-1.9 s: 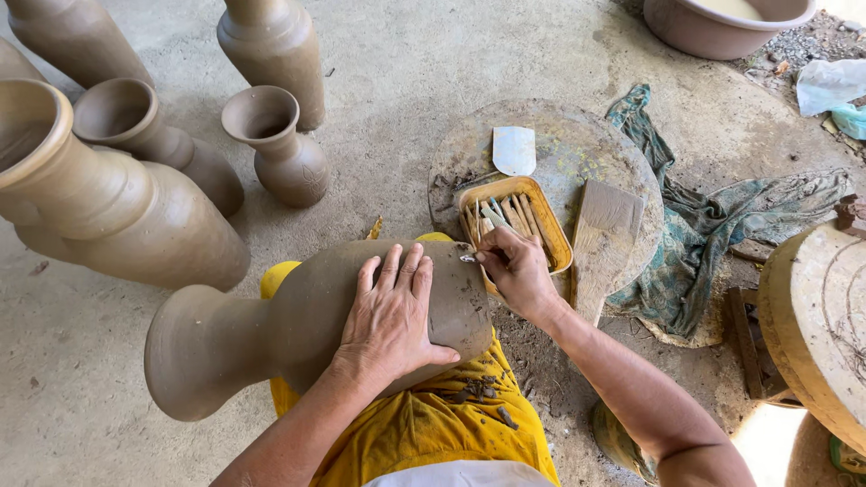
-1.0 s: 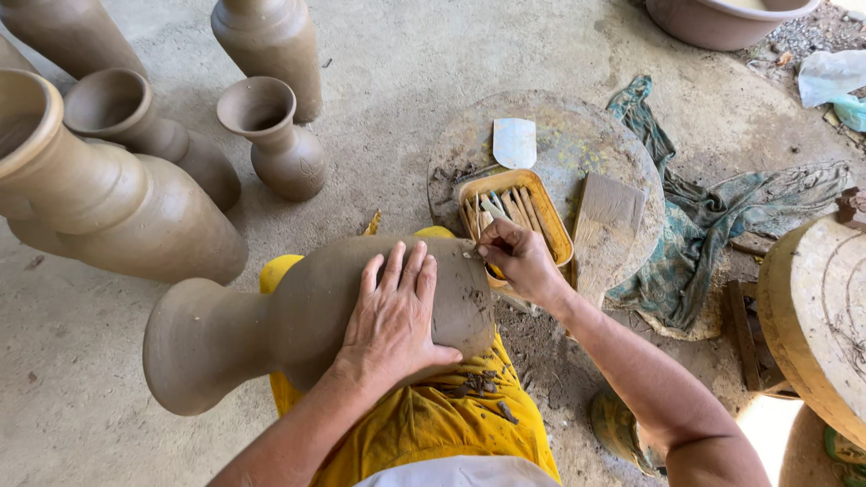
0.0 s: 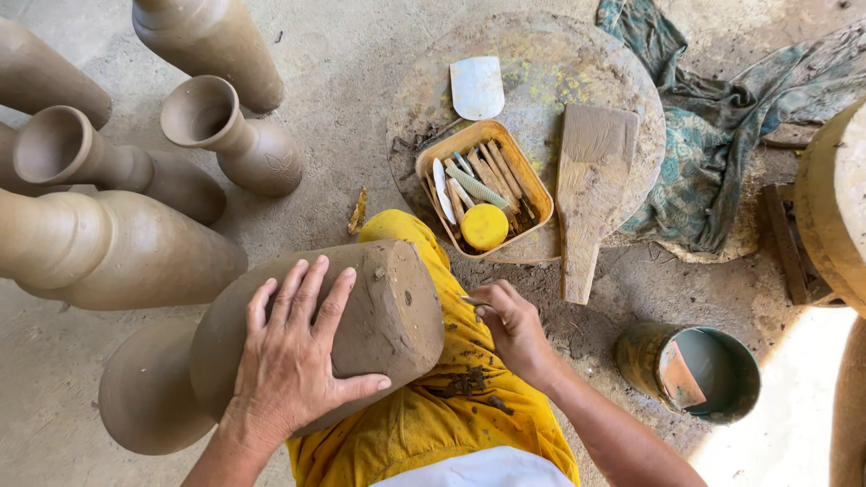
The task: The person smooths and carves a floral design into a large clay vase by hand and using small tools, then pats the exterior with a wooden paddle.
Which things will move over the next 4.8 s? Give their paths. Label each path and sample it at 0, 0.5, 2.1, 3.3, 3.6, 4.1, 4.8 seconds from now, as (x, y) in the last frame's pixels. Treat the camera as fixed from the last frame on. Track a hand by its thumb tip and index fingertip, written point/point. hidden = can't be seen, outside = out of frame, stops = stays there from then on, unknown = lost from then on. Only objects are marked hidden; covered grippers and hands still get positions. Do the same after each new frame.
large clay vase: (281, 344) (255, 350) hidden (312, 355) stops
wooden paddle: (591, 189) (591, 189) (623, 224) (509, 270) (501, 282) (560, 174) (464, 255)
left hand: (389, 383)/(344, 271) (414, 383)/(400, 295) unknown
right hand: (481, 308)/(471, 298) (538, 159)/(524, 134) (623, 294)/(595, 242) (586, 333)/(556, 286) (587, 317)/(546, 267) (573, 299)/(556, 229) (558, 262)/(509, 205)

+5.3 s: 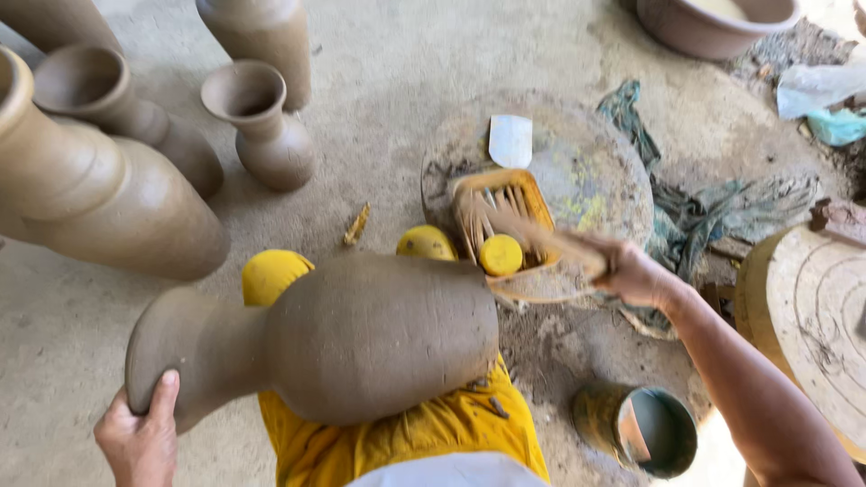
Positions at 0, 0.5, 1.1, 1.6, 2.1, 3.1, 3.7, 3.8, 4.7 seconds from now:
large clay vase: (318, 344) (322, 329) (311, 302) (315, 300) (310, 303) (306, 301) (315, 303) (311, 312) (324, 330)
wooden paddle: (530, 233) (535, 232) (566, 184) (552, 240) (515, 265) (504, 271) (654, 212) (633, 241) (618, 260)
left hand: (170, 369)/(159, 370) (403, 401)/(383, 350) (385, 313)/(362, 262) (382, 274)/(359, 230) (376, 252)/(353, 217) (374, 262)/(354, 226) (338, 279)/(327, 253) (338, 294)/(330, 273) (180, 393)/(171, 386)
right hand: (583, 287)/(552, 249) (582, 301)/(567, 236) (586, 290)/(576, 241) (585, 298)/(577, 257) (571, 318)/(550, 271) (558, 304)/(537, 274) (601, 273)/(633, 237) (600, 277)/(635, 249) (494, 245)/(460, 237)

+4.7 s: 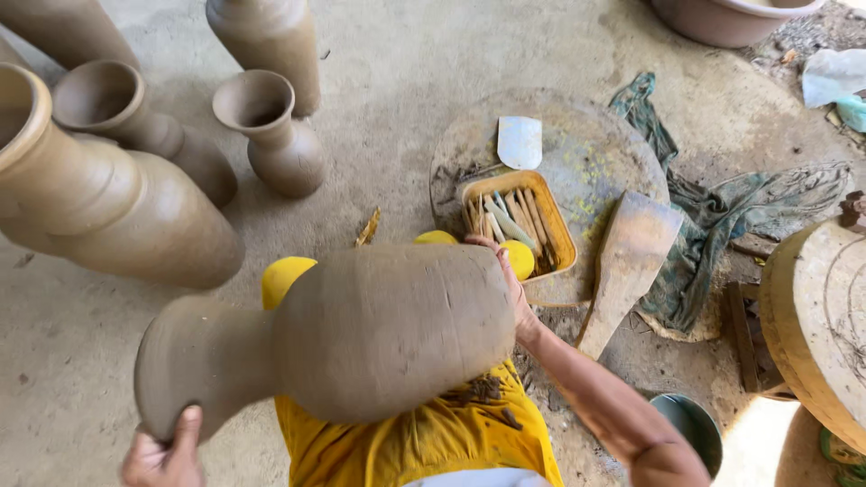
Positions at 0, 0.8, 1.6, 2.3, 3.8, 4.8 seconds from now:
wooden paddle: (629, 264) (621, 246) (636, 224) (536, 235) (538, 232) (522, 264)
left hand: (192, 406)/(184, 399) (410, 434)/(392, 383) (403, 368)/(364, 318) (399, 375)/(362, 327) (409, 359)/(378, 295) (394, 310)/(364, 254)
right hand: (501, 251)/(466, 242) (592, 270)/(646, 269) (597, 313)/(601, 258) (593, 289)/(562, 228) (593, 266)/(574, 231) (580, 285)/(551, 242)

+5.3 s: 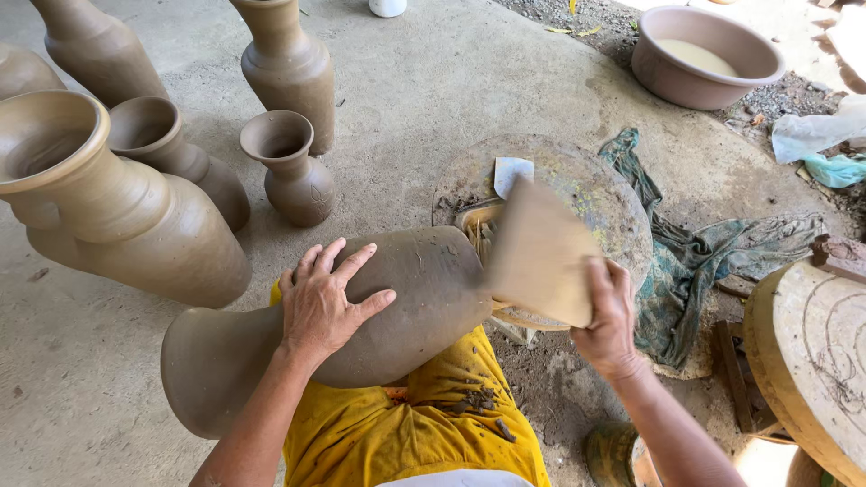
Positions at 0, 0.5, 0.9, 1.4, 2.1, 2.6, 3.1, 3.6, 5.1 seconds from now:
large clay vase: (332, 322) (335, 321) (338, 326) (340, 323) (342, 336) (345, 325) (347, 335) (351, 367) (341, 336)
wooden paddle: (541, 257) (519, 288) (522, 269) (528, 201) (496, 241) (610, 269) (618, 267) (618, 267) (705, 245)
left hand: (396, 298)/(372, 249) (392, 295)/(376, 253) (391, 295)/(380, 257) (392, 301)/(380, 261) (393, 320)/(371, 275) (358, 352)/(362, 333) (229, 419)/(160, 406) (189, 391)/(192, 395) (415, 376)/(383, 324)
right hand: (571, 307)/(572, 267) (561, 314)/(553, 277) (578, 296)/(547, 247) (567, 264)/(543, 218) (564, 252)/(524, 224) (594, 291)/(614, 273) (502, 284)/(476, 243) (500, 267)/(476, 283) (613, 320)/(617, 278)

